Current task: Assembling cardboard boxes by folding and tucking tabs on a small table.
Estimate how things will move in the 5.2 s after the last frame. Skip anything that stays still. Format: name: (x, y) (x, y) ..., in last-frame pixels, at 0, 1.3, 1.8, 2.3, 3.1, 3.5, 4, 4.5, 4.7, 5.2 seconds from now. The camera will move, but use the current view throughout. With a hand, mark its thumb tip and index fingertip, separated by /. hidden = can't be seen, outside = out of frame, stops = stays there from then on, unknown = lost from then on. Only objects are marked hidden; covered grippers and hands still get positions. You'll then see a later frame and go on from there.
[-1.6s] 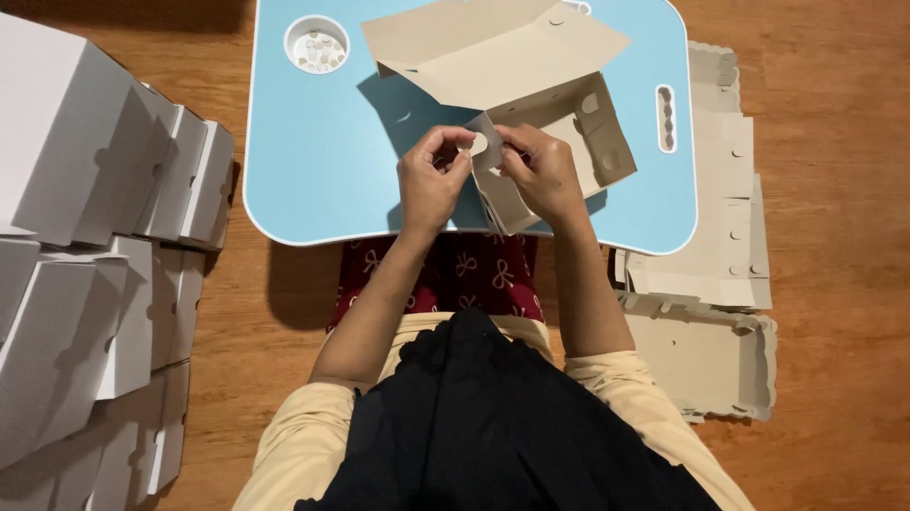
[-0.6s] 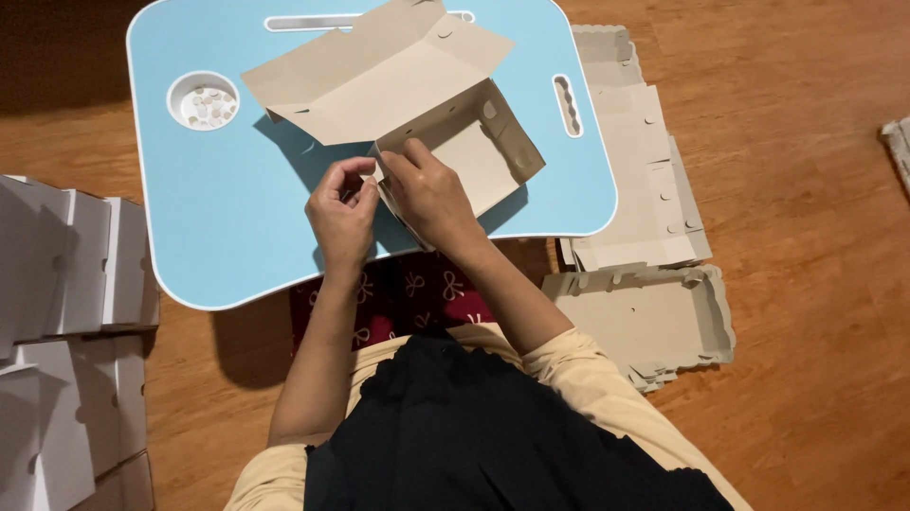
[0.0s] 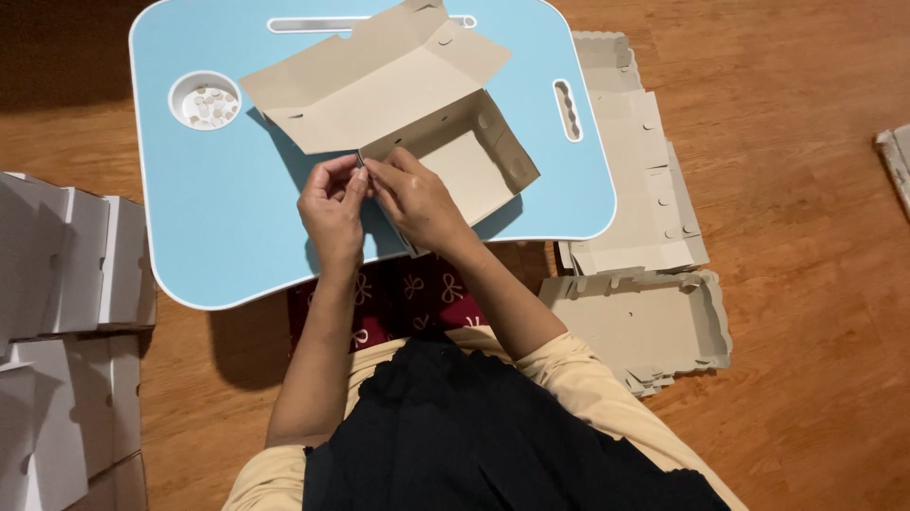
white folded cardboard box with lid: (405, 128) (380, 127) (380, 127) (380, 127) (384, 124) (389, 123) (391, 127) (385, 119) (391, 104) (404, 135)
left hand: (364, 168)/(354, 156) (423, 233)/(429, 199) (543, 344)/(546, 301) (564, 382)/(553, 383) (242, 98)/(241, 88) (310, 81)/(285, 58) (327, 99)/(301, 52) (309, 93)/(293, 55) (302, 98)/(297, 55) (524, 179)/(500, 185)
right hand: (374, 184)/(361, 167) (839, 235)/(847, 172) unknown

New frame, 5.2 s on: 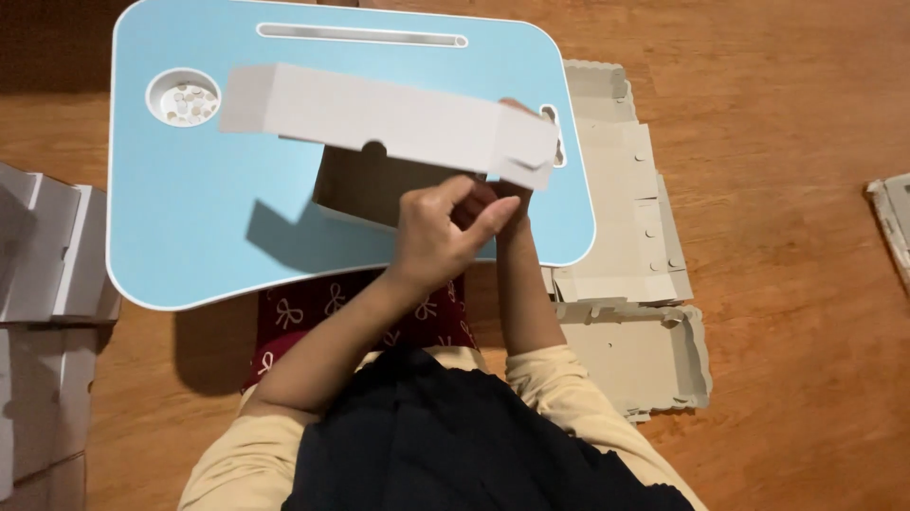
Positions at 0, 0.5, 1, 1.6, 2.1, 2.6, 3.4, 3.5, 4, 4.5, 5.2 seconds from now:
white folded cardboard box with lid: (402, 149) (410, 171) (378, 165) (390, 169) (377, 144) (396, 132) (377, 129) (374, 130) (371, 128) (374, 122) (365, 132)
left hand: (514, 203)/(491, 207) (533, 227)/(516, 246) (503, 199)/(488, 221) (459, 193)/(475, 176) (467, 164)/(467, 161) (475, 167)/(477, 169) (460, 171)/(455, 168) (458, 170)/(452, 166) (459, 166)/(455, 175) (463, 163)/(463, 168) (463, 170)/(465, 162)
right hand: (469, 150)/(506, 104) (479, 181)/(503, 152) (491, 188)/(500, 174) (508, 175)/(506, 163) (501, 164)/(498, 163) (487, 161)/(492, 160) (473, 163)/(477, 166) (472, 162)/(476, 165) (475, 161)/(477, 159) stops

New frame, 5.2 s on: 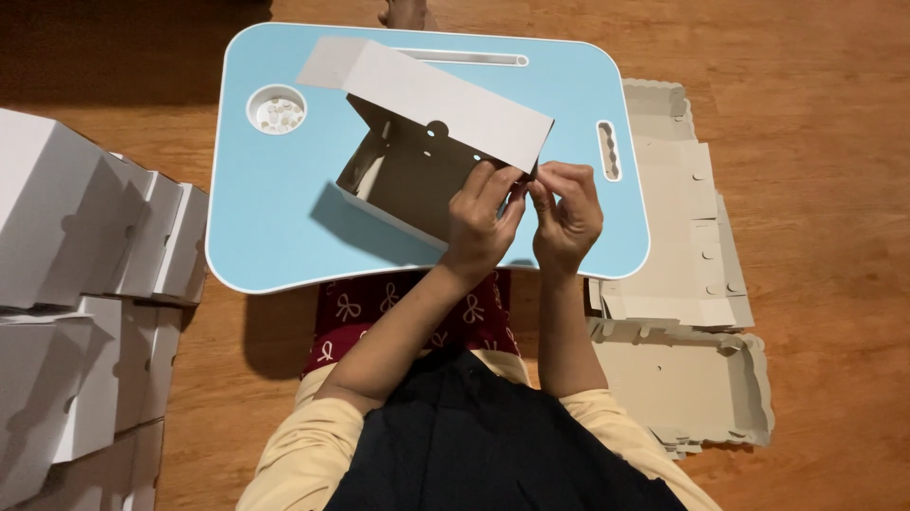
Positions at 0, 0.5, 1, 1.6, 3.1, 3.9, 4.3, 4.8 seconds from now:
white folded cardboard box with lid: (438, 142) (462, 145) (463, 165) (456, 172) (473, 173) (500, 197) (490, 175) (478, 156)
left hand: (520, 182)/(524, 174) (528, 218)/(550, 176) (416, 198)/(363, 159) (431, 172)/(382, 126) (409, 211)/(418, 174) (407, 190)/(406, 186) (413, 194)/(413, 189) (416, 195)/(411, 200)
right hand: (530, 176)/(533, 169) (558, 157)/(558, 151) (576, 143)/(572, 138) (400, 262)/(402, 246) (449, 211)/(466, 178) (444, 211)/(473, 210) (436, 203)/(444, 202) (433, 202)/(439, 193)

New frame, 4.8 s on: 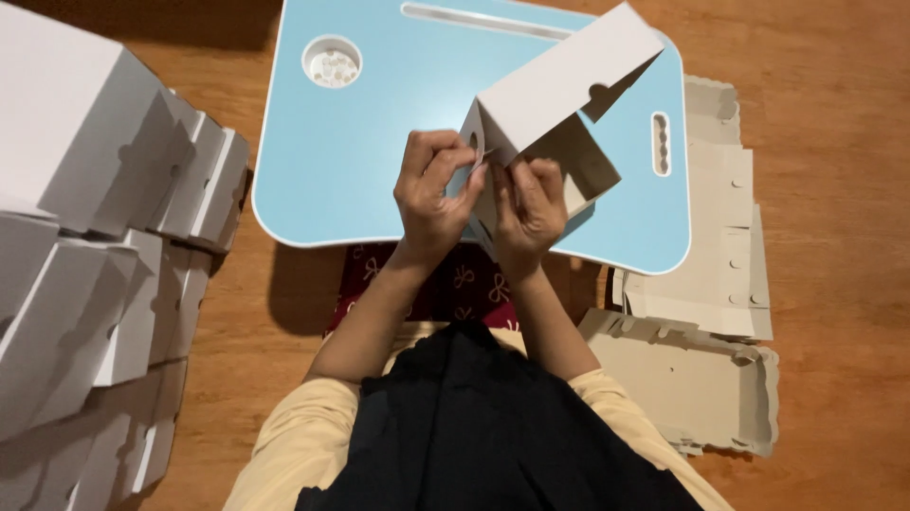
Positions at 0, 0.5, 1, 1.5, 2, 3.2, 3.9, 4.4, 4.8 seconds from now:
white folded cardboard box with lid: (555, 121) (562, 116) (564, 134) (553, 142) (493, 113) (490, 153) stops
left hand: (485, 154)/(479, 159) (491, 159)/(480, 144) (479, 160)/(468, 128) (482, 160)/(450, 101) (405, 84)/(410, 42) (431, 148)/(425, 93) (469, 193)/(461, 150) (467, 188)/(461, 150) (441, 172)/(451, 141)
right hand: (495, 165)/(504, 157) (502, 166)/(509, 151) (490, 177)/(493, 154) (633, 161)/(668, 120) (566, 109)/(558, 106) (576, 170)/(586, 117) (520, 200)/(526, 166) (505, 195)/(516, 165) (451, 170)/(452, 139)

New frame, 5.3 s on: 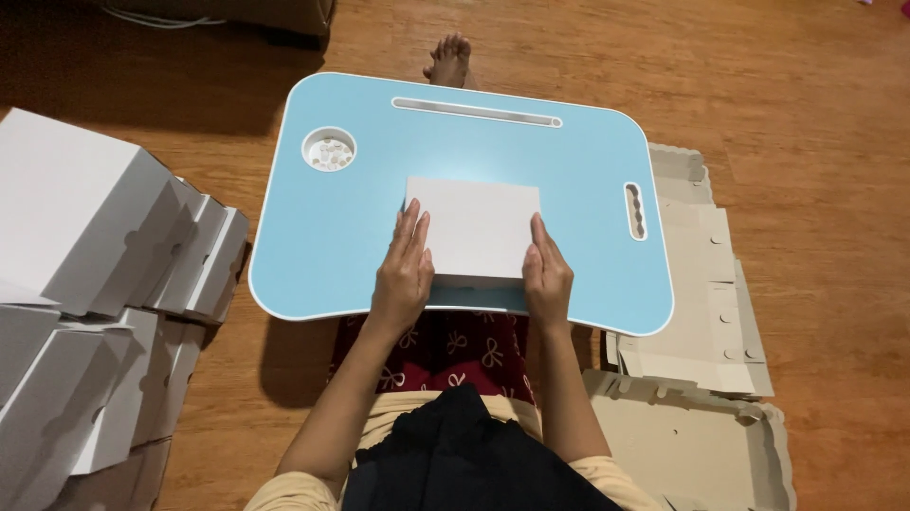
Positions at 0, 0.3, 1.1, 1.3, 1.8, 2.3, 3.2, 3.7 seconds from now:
white folded cardboard box with lid: (475, 234) (510, 238) (394, 209) (293, 188) (89, 180) (31, 204) stops
left hand: (427, 252)/(430, 214) (462, 261)/(448, 206) (358, 241)/(323, 211) (271, 245)/(212, 224) (67, 257)/(31, 215) (272, 345)/(282, 338) (506, 480)/(473, 465) (449, 238)/(456, 225)
right hand: (533, 249)/(535, 216) (569, 257)/(572, 225) (460, 212)/(474, 189) (383, 190)/(390, 157) (162, 109)/(143, 97) (104, 107)/(92, 91) (280, 195)/(279, 170) (384, 164)/(404, 136)

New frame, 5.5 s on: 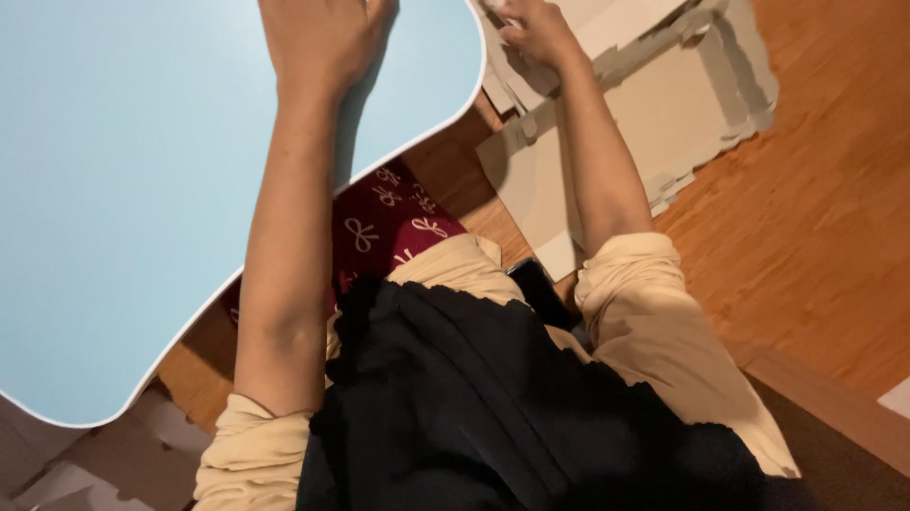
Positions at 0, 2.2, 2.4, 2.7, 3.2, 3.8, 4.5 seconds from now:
flat die-cut cardboard box blank: (597, 21) outside outside outside outside outside outside
right hand: (504, 32)/(517, 24) (533, 6)/(533, 26) outside unknown

